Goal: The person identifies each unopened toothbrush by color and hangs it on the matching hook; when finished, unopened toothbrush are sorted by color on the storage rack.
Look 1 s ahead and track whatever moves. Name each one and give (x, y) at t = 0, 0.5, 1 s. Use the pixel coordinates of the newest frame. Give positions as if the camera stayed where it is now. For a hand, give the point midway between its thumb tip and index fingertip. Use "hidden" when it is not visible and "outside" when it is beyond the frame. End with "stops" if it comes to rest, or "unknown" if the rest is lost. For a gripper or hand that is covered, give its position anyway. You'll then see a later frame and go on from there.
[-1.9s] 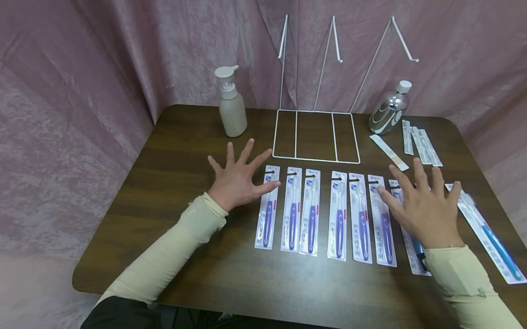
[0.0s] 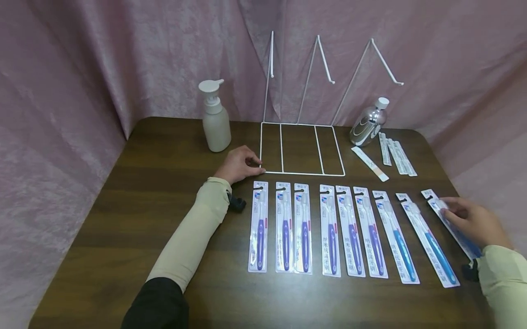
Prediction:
packaged blue toothbrush: (455, 229) (439, 175) (394, 131)
right hand: (439, 208) (435, 151) (403, 105)

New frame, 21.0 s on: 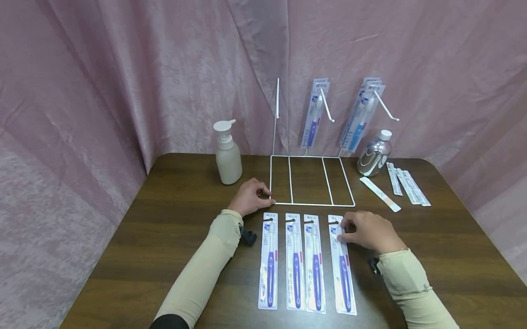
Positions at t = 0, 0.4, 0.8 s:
packaged purple toothbrush: (342, 264) (347, 255) (345, 219)
right hand: (338, 233) (339, 224) (343, 193)

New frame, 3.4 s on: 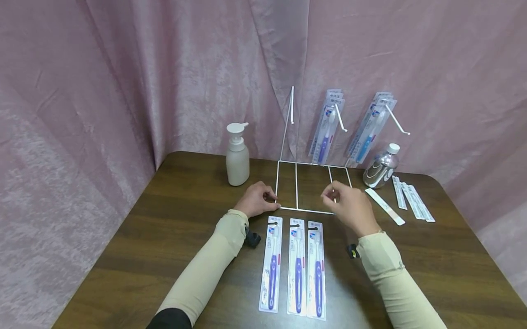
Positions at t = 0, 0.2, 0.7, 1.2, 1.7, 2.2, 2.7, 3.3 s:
packaged purple toothbrush: (316, 270) (316, 270) (316, 270) (322, 264) (328, 232) (349, 173) (345, 167) (330, 146)
right hand: (320, 195) (317, 226) (315, 239) (316, 230) (324, 203) (349, 154) (347, 146) (335, 129)

